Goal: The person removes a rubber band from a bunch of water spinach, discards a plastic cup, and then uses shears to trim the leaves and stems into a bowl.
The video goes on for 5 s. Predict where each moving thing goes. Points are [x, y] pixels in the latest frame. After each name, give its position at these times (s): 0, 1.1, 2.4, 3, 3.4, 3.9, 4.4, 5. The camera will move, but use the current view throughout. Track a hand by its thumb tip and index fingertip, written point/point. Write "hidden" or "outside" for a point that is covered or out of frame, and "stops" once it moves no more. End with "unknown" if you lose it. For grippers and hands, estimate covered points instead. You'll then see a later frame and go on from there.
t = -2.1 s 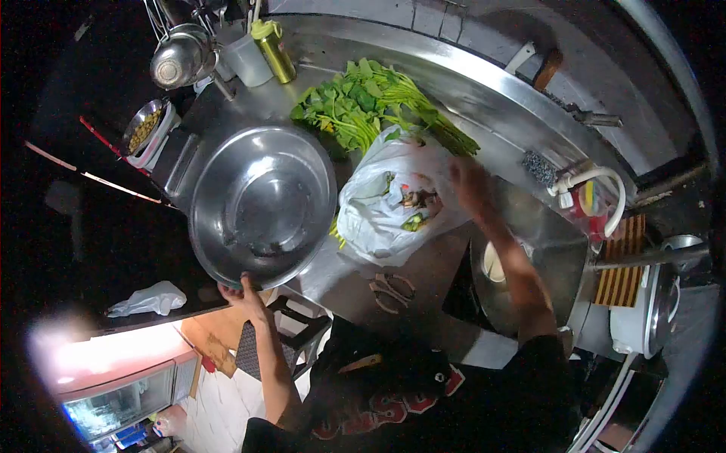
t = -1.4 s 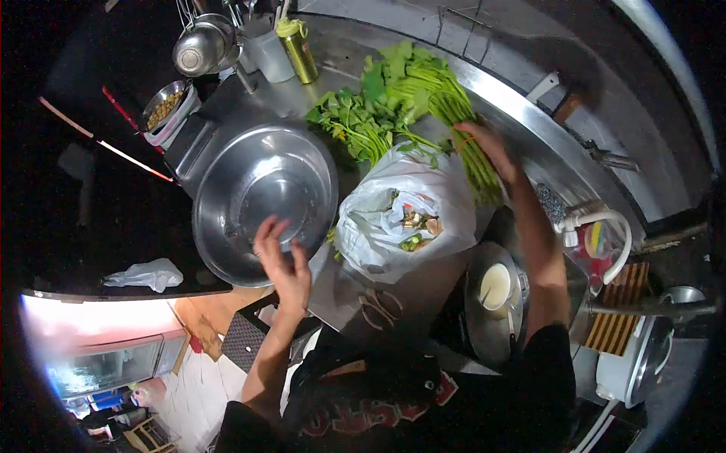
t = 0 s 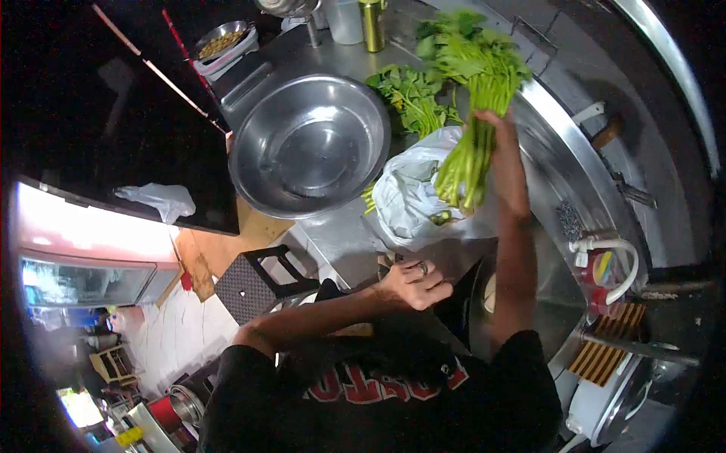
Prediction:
bunch of water spinach: [479, 96] [483, 138] stops
small red rubber band: [424, 270] [350, 241] hidden hidden hidden hidden hidden hidden
water spinach stalk: hidden hidden [512, 76] [538, 49] [553, 55] [467, 72] [508, 218] [520, 331]
left hand: [446, 284]/[439, 285] [342, 231]/[349, 234] [232, 219]/[245, 221] [251, 125]/[249, 122] [251, 127]/[249, 128] [269, 134]/[262, 137] [421, 2]/[418, 3] unknown
right hand: [479, 110]/[481, 98] [355, 234]/[358, 234] [541, 94]/[545, 97] [559, 100]/[567, 91] [563, 119]/[573, 109] [484, 127]/[489, 117] [504, 289]/[514, 270] [502, 378]/[515, 368]

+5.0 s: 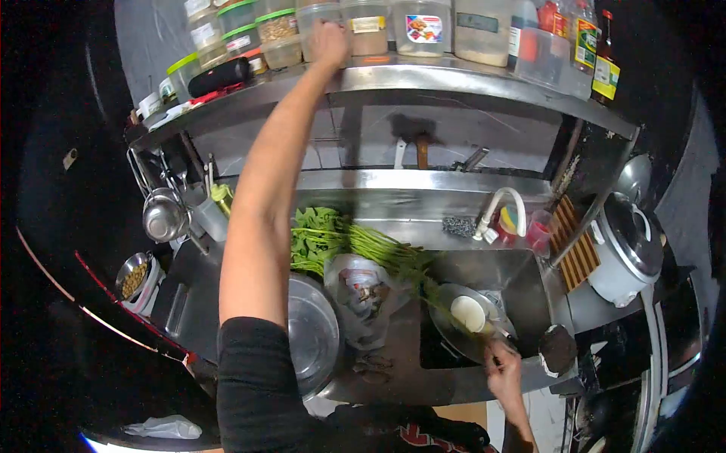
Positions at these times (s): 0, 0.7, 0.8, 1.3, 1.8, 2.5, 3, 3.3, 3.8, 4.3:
clear plastic cup: [321, 28] [414, 117] [427, 246] [615, 345] [570, 369] [522, 387] [522, 387] [522, 387] [537, 399] [613, 362]
water spinach stalk: [454, 317] [364, 338] stops
left hand: [341, 27]/[337, 27] [441, 111]/[434, 119] [473, 240]/[475, 243] [496, 339]/[520, 325] [396, 390]/[406, 381] [494, 441]/[495, 440] [515, 415]/[515, 413] [523, 401]/[519, 399] [539, 399]/[541, 397] [601, 366]/[603, 364]
right hand: [483, 350]/[483, 336] [441, 316]/[482, 273] [460, 319]/[510, 274] [631, 342]/[623, 340] [541, 410]/[551, 402] outside outside outside outside outside

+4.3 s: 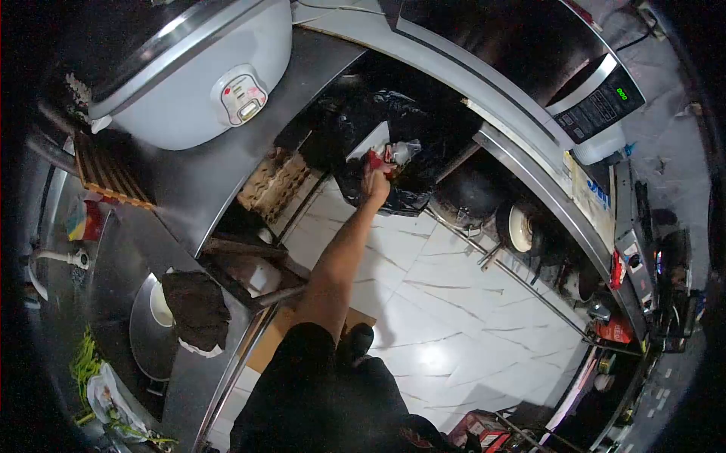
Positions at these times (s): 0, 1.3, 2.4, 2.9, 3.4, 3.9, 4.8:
cream-handled kitchen shears: [161, 437] [161, 437] [167, 443] [127, 429] hidden hidden hidden
left hand: [385, 174]/[387, 168] outside unknown
right hand: [449, 417]/[448, 412] [151, 449]/[146, 443] outside/[154, 444] [123, 439]/[125, 439] unknown

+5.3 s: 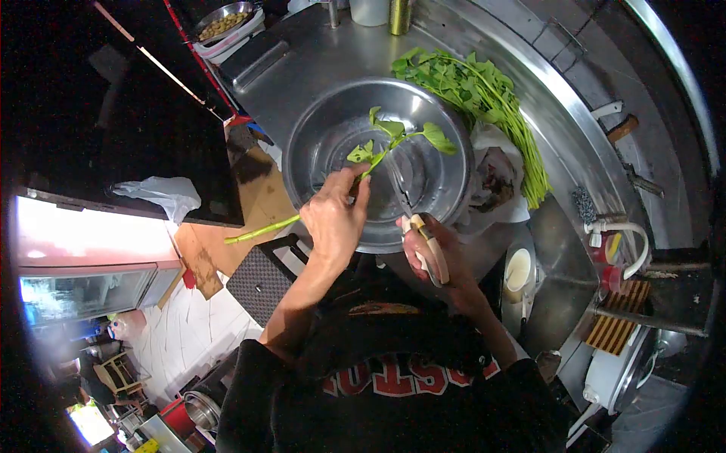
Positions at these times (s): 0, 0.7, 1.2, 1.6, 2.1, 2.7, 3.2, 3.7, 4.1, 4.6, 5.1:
large steel bowl: [378, 164] [378, 164] [378, 164] [378, 164] [378, 164] [378, 164] [378, 164] [378, 164] [378, 164] [378, 164] [366, 118]
cream-handled kitchen shears: [413, 217] [421, 198] [430, 194] [412, 209] [422, 208] [413, 215] [420, 218] [519, 230] [531, 240] [569, 176] [526, 126]
water spinach stalk: [354, 183] [356, 177] [355, 175] [352, 173] [350, 174] [330, 197] [313, 206] [390, 276] [448, 242] [428, 242] [428, 242]
left hand: [365, 177]/[363, 168] [363, 177]/[358, 168] [362, 176]/[356, 167] [362, 174]/[357, 166] [363, 174]/[357, 164] [370, 179]/[370, 171] [357, 178]/[352, 168] [450, 301]/[457, 292] [475, 259]/[483, 247] [370, 214]/[413, 198] [350, 210]/[374, 183]
right hand: [406, 235]/[401, 222] [415, 197]/[403, 199] [422, 197]/[413, 206] [411, 209]/[396, 222] [414, 213]/[403, 222] [404, 221]/[401, 220] [406, 224]/[408, 226] [512, 211]/[507, 215] [533, 234]/[531, 230] [565, 178]/[573, 177] [525, 132]/[532, 120]

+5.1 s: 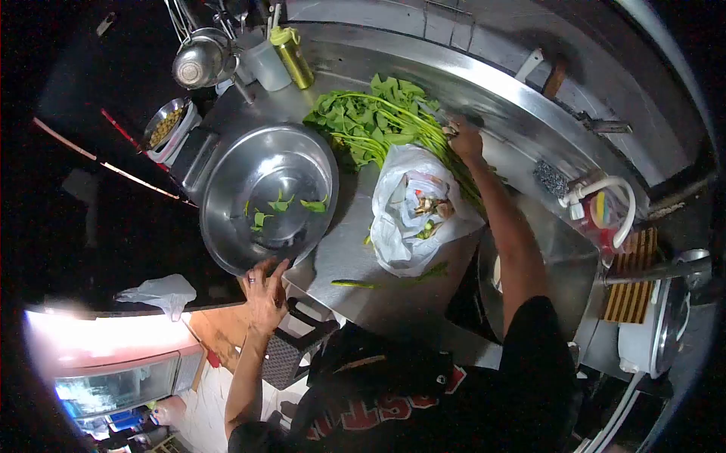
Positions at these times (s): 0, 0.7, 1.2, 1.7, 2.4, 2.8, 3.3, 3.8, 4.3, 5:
cream-handled kitchen shears: [447, 128] [413, 145] [437, 137] [333, 220] [273, 252] [266, 246] [280, 240] [274, 249] [276, 249] [281, 233]
water spinach stalk: [422, 118] [382, 147] [286, 163] [211, 242] [208, 246] [212, 246] [208, 251] [208, 252] [206, 252] [211, 272]
left hand: [281, 285]/[286, 258] [383, 106]/[407, 111] [302, 114]/[338, 116] [239, 224]/[240, 220] [232, 230]/[228, 226] [235, 231]/[233, 227] [233, 234]/[226, 235] [233, 235]/[225, 237] [232, 236]/[222, 239] [238, 242]/[227, 240]
right hand: [451, 133]/[453, 117] [394, 156]/[419, 131] [424, 139]/[437, 126] [322, 237]/[324, 217] [264, 264]/[273, 257] [255, 261]/[265, 256] [266, 246]/[284, 253] [262, 246]/[281, 262] [267, 250]/[283, 266] [269, 244]/[286, 251]

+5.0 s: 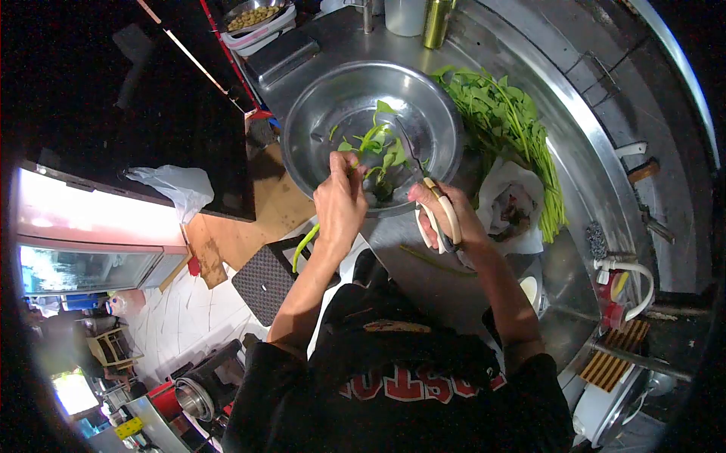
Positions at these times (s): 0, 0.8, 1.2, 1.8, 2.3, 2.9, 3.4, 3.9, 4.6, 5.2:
large steel bowl: [372, 138] [372, 138] [372, 138] [372, 138] [372, 138] [376, 136] [368, 92] stops
cream-handled kitchen shears: [428, 182] [404, 195] [451, 189] [545, 251] [574, 216] [571, 176] [529, 144] [599, 111] [460, 209] [405, 136]
water spinach stalk: [338, 190] [334, 196] [305, 172] [428, 261] [422, 257] stops
water spinach stalk: hidden hidden hidden hidden hidden hidden [547, 156] [573, 92] [384, 150] [332, 133]
left hand: [359, 167]/[350, 159] [362, 165]/[351, 155] [320, 171]/[308, 168] [408, 244]/[415, 243] [459, 245]/[450, 221] [415, 219]/[422, 191] [415, 257]/[425, 246] [451, 209]/[466, 199] [393, 117]/[393, 119] [334, 124]/[334, 128]
right hand: [414, 188]/[416, 202] [393, 205]/[406, 214] [440, 197]/[449, 199] [548, 252]/[546, 244] [568, 220]/[579, 215] [569, 176]/[578, 172] [526, 148]/[536, 138] [583, 109]/[592, 102] [437, 219]/[450, 200] [391, 145]/[403, 142]

